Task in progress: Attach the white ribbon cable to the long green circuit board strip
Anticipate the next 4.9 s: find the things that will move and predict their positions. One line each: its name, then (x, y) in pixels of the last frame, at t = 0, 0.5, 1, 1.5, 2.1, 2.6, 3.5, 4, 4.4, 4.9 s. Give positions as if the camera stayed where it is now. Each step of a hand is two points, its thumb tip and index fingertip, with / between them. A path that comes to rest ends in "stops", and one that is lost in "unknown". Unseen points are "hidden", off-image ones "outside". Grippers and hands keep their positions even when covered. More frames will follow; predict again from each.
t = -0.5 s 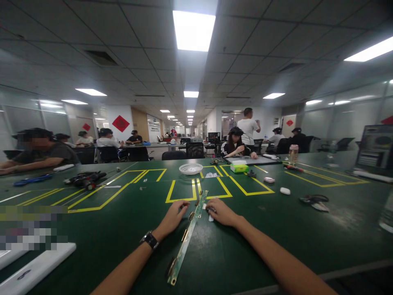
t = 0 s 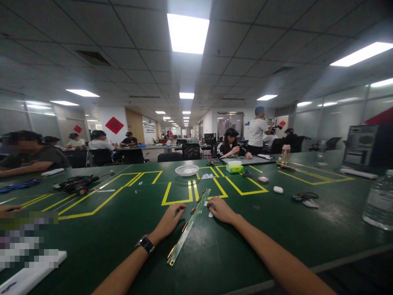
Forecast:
long green circuit board strip: (190, 224) (191, 224) (189, 230) (175, 235) (172, 243) (173, 243) (176, 243) (176, 235) stops
white ribbon cable: (211, 214) (211, 215) (208, 217) (202, 225) (202, 226) (203, 226) (206, 230) (207, 235) (211, 231) (207, 235)
left hand: (183, 210)/(187, 209) (183, 210)/(187, 209) (182, 210)/(185, 208) (182, 209)/(185, 208) (188, 220)/(188, 212) (187, 221)/(190, 209) (189, 218)/(189, 215) (185, 208)/(189, 204) (191, 207)/(193, 208) (187, 204)/(187, 209)
right hand: (211, 209)/(207, 207) (211, 209)/(207, 207) (207, 212)/(204, 210) (201, 219)/(195, 217) (200, 220)/(195, 218) (199, 220)/(199, 213) (200, 219)/(198, 214) (199, 217)/(201, 213) (195, 216)/(198, 214) (194, 211)/(199, 218)

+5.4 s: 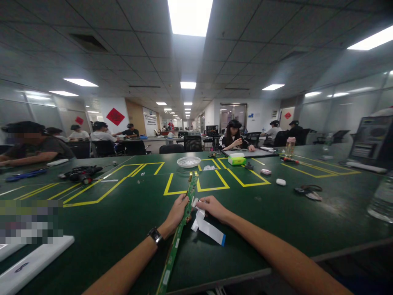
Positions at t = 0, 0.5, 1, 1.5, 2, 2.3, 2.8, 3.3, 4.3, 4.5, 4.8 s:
long green circuit board strip: (180, 226) (180, 226) (180, 225) (182, 227) (183, 227) (183, 225) (190, 222) (198, 205) (185, 222) (196, 206) (188, 216)
white ribbon cable: (206, 227) (207, 226) (207, 226) (210, 225) (211, 228) (210, 224) (218, 212) (223, 206) (208, 210) (216, 202) (211, 207)
left hand: (190, 196)/(191, 200) (190, 197)/(190, 199) (190, 196)/(190, 199) (191, 198)/(193, 200) (194, 201)/(197, 199) (194, 200)/(197, 202) (185, 195)/(189, 193) (185, 196)/(188, 192) (178, 192)/(181, 189) (180, 193)/(181, 190) (178, 190)/(181, 189)
right hand: (195, 204)/(199, 210) (195, 204)/(200, 211) (196, 203)/(201, 211) (196, 204)/(200, 211) (197, 206)/(201, 214) (198, 201)/(200, 210) (210, 194)/(212, 199) (217, 196)/(216, 197) (208, 204)/(203, 202) (217, 197)/(212, 196) (211, 203)/(206, 200)

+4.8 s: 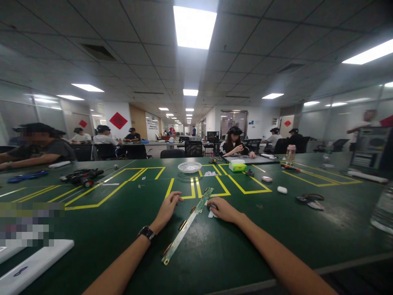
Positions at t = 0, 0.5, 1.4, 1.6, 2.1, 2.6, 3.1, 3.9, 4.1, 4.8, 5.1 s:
long green circuit board strip: (189, 223) (194, 215) (187, 221) (182, 236) (185, 228) (190, 221) (189, 224) (184, 227) stops
white ribbon cable: (212, 214) (214, 211) (210, 213) (204, 222) (207, 217) (209, 214) (207, 212) (204, 216) (206, 216) (204, 219) (209, 224)
left hand: (179, 195)/(182, 195) (183, 200)/(186, 199) (185, 203)/(187, 202) (184, 202)/(187, 203) (185, 204)/(188, 204) (185, 205)/(189, 204) (184, 205)/(189, 203) (191, 218)/(191, 209) (194, 216)/(191, 205) (191, 216)/(193, 208) (190, 212)/(190, 205)
right hand: (212, 209)/(206, 207) (214, 204)/(210, 204) (211, 208)/(205, 206) (204, 215)/(196, 213) (208, 212)/(201, 210) (209, 208)/(203, 205) (205, 208)/(201, 204) (202, 209)/(198, 204) (202, 209)/(202, 203) (199, 214)/(198, 207) (201, 214)/(201, 211)

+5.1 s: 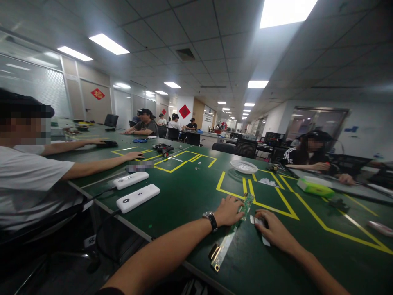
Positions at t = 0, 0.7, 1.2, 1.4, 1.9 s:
long green circuit board strip: (235, 229) (233, 230) (237, 239) (234, 238) (230, 240)
left hand: (245, 214)/(245, 207) (246, 219)/(252, 211) (246, 214)/(249, 208) (244, 211)/(244, 208) (240, 208)/(245, 203)

